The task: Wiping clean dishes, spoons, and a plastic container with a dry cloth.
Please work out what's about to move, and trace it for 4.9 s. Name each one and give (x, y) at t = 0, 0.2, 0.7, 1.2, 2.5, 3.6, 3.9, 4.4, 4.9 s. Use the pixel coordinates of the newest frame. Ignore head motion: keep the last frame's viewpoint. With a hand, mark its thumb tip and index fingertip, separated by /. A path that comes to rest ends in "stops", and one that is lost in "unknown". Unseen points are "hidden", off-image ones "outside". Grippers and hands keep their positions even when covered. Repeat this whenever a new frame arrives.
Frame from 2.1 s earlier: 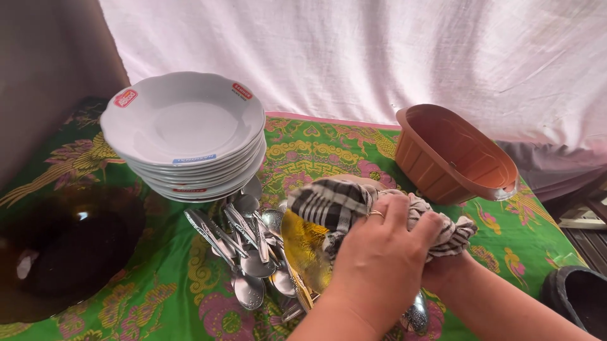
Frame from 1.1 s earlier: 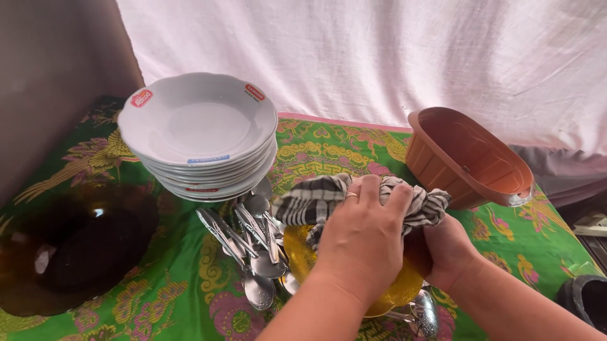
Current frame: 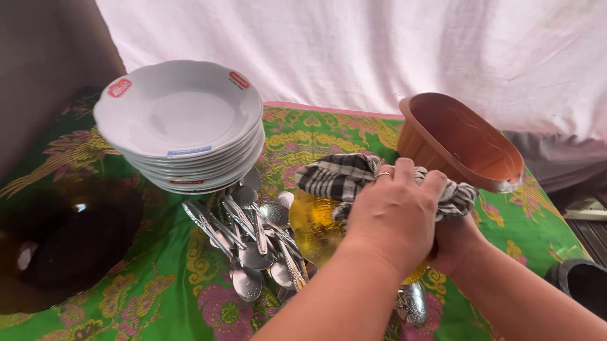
amber glass plate: (360, 225) (360, 224) (359, 220) (354, 232) (351, 220) (347, 223) (348, 231) (354, 224) (352, 221)
black and white checkered cloth: (375, 183) (374, 182) (375, 178) (339, 170) (338, 167) (362, 174) (328, 171) (344, 172) (357, 170)
left hand: (418, 206)/(431, 180) (417, 206)/(429, 176) (418, 203)/(427, 179) (387, 179)/(386, 161) (392, 181)/(389, 146) (402, 207)/(415, 169) (384, 192)/(378, 148) (380, 182)/(377, 148) (404, 194)/(410, 152)
right hand: (420, 179)/(396, 182) (417, 180)/(395, 182) (417, 178)/(397, 181) (406, 180)/(381, 182) (413, 181)/(388, 178) (417, 175)/(390, 170) (409, 178)/(386, 179) (414, 175)/(387, 173) (414, 184)/(396, 175)

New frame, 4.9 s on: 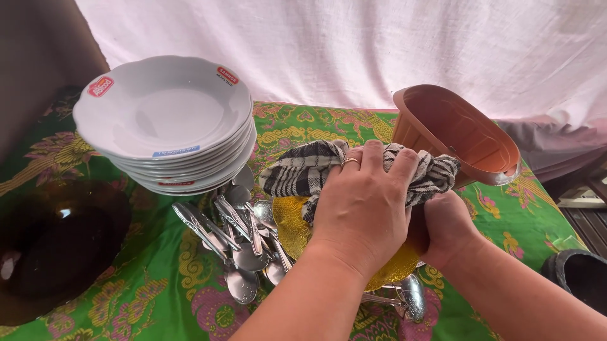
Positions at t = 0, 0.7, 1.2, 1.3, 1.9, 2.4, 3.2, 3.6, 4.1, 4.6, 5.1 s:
amber glass plate: (349, 222) (354, 218) (354, 207) (350, 207) (344, 204) (329, 219) (281, 217) (327, 214) (359, 226) (358, 239) (350, 208)
black and white checkered cloth: (353, 170) (350, 116) (342, 149) (335, 147) (316, 138) (297, 152) (272, 170) (339, 190) (371, 201) (361, 232) (321, 187)
left hand: (402, 194)/(408, 151) (397, 139)/(390, 121) (394, 186)/(394, 137) (391, 179)/(387, 133) (373, 156)/(366, 113) (351, 175)/(349, 127) (322, 183)/(320, 152) (374, 220)/(383, 181) (412, 240)/(419, 196) (390, 268)/(396, 214) (341, 198)/(338, 160)
right hand: (413, 183)/(394, 174) (422, 159)/(394, 159) (415, 172)/(390, 170) (414, 171)/(388, 171) (406, 156)/(378, 161) (380, 166)/(356, 167) (333, 170)/(313, 169) (380, 175)/(362, 175) (419, 200)/(399, 189) (411, 203)/(389, 204) (406, 169)/(380, 170)

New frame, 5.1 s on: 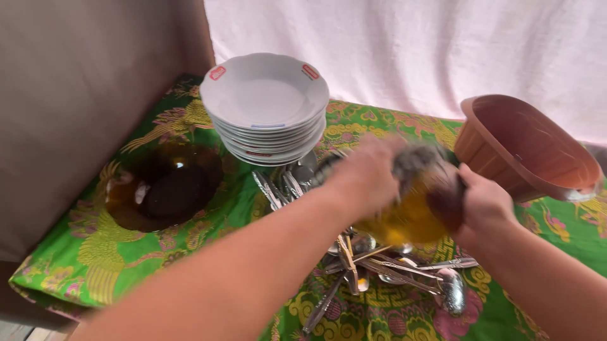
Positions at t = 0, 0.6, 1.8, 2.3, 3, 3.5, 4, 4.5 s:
amber glass plate: (402, 194) (404, 199) (419, 233) (421, 220) (410, 221) (458, 183) (421, 187) (421, 212)
black and white checkered cloth: (379, 165) (404, 170) (417, 193) (403, 168) (445, 175) (427, 193) (372, 217) (350, 159)
left hand: (396, 176)/(398, 144) (437, 186)/(435, 149) (455, 212)/(443, 170) (444, 180)/(431, 145) (522, 195)/(509, 160) (502, 183)/(445, 142) (390, 189)/(356, 165) (397, 182)/(397, 143)
right hand: (464, 164)/(437, 163) (468, 166)/(447, 160) (487, 197)/(461, 195) (493, 188)/(466, 186) (496, 187)/(471, 176) (535, 157)/(501, 154) (443, 194)/(440, 190) (483, 190)/(439, 182)

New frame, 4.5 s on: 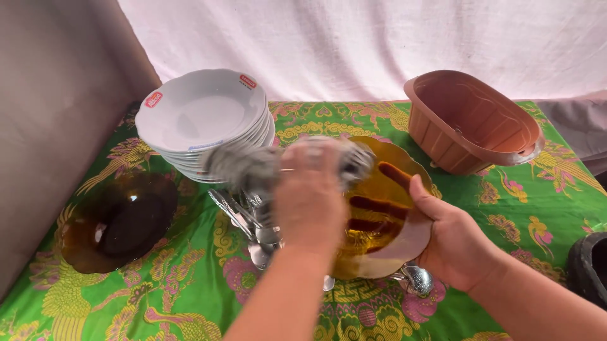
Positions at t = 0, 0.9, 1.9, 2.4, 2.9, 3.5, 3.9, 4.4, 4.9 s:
amber glass plate: (365, 208) (376, 208) (382, 211) (375, 220) (373, 210) (374, 225) (382, 210) (400, 186) (397, 199)
black and white checkered cloth: (286, 169) (307, 176) (333, 170) (342, 194) (356, 194) (314, 183) (342, 197) (389, 183) (384, 198)
left hand: (338, 183)/(328, 144) (365, 200)/(365, 181) (372, 200)/(373, 182) (372, 225)/(374, 192) (384, 211)/(387, 190) (359, 208)/(361, 189) (367, 223)/(385, 184) (393, 205)/(409, 175) (406, 247)/(409, 194)
right hand: (414, 177)/(378, 174) (425, 168)/(385, 178) (443, 166)/(394, 179) (427, 164)/(379, 185) (431, 156)/(387, 178) (420, 169)/(372, 186) (433, 168)/(393, 179) (465, 151)/(417, 163) (457, 150)/(409, 176)

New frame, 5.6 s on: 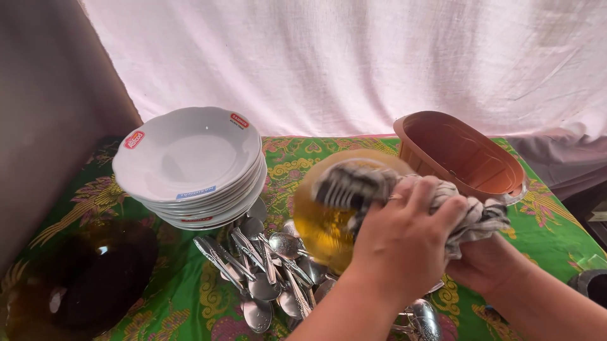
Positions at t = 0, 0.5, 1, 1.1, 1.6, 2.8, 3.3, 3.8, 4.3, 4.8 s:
amber glass plate: (365, 216) (360, 219) (382, 189) (378, 170) (374, 203) (366, 250) (370, 239) (370, 249) (376, 234) (370, 245)
black and white checkered cloth: (403, 199) (389, 195) (371, 203) (378, 180) (331, 245) (319, 193) (308, 200) (329, 194) (309, 188) (354, 177)
left hand: (431, 224)/(443, 193) (452, 212)/(440, 179) (415, 201)/(361, 164) (426, 179)/(342, 161) (335, 210)/(314, 195) (336, 206)/(368, 154) (328, 198)/(345, 155) (349, 197)/(373, 168) (340, 184)/(349, 156) (380, 175)/(404, 164)
right hand: (436, 199)/(415, 194) (436, 200)/(414, 192) (430, 185)/(418, 181) (417, 192)/(407, 179) (406, 206)/(402, 179) (426, 246)/(383, 198) (428, 243)/(387, 193) (415, 244)/(380, 213) (411, 228)/(382, 197) (409, 246)/(380, 217)

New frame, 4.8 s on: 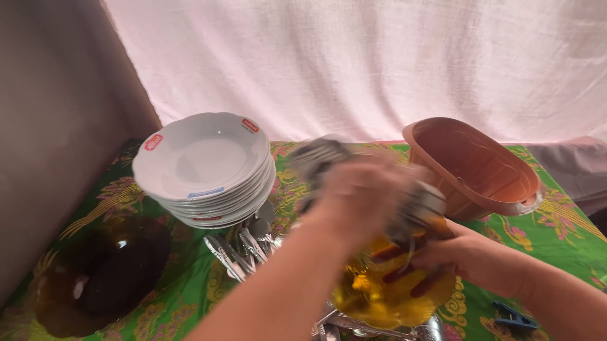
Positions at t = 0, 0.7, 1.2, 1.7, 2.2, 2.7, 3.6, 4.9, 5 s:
amber glass plate: (381, 254) (387, 236) (389, 247) (386, 252) (399, 273) (409, 205) (386, 249) (351, 260) (363, 250)
black and white checkered cloth: (365, 185) (371, 176) (365, 191) (343, 200) (364, 200) (334, 227) (320, 217) (376, 191) (334, 176)
left hand: (390, 184)/(415, 173) (371, 186)/(392, 154) (369, 191)/(386, 169) (358, 200)/(369, 174) (391, 206)/(410, 189) (376, 236)/(331, 180) (358, 227)/(364, 192) (395, 197)/(402, 183) (365, 171)/(360, 159)
right hand: (420, 255)/(392, 226) (422, 245)/(400, 207) (430, 260)/(395, 219) (427, 259)/(390, 219) (435, 253)/(397, 225) (451, 203)/(419, 197) (446, 207)/(390, 217) (419, 239)/(398, 224) (427, 223)/(401, 212)

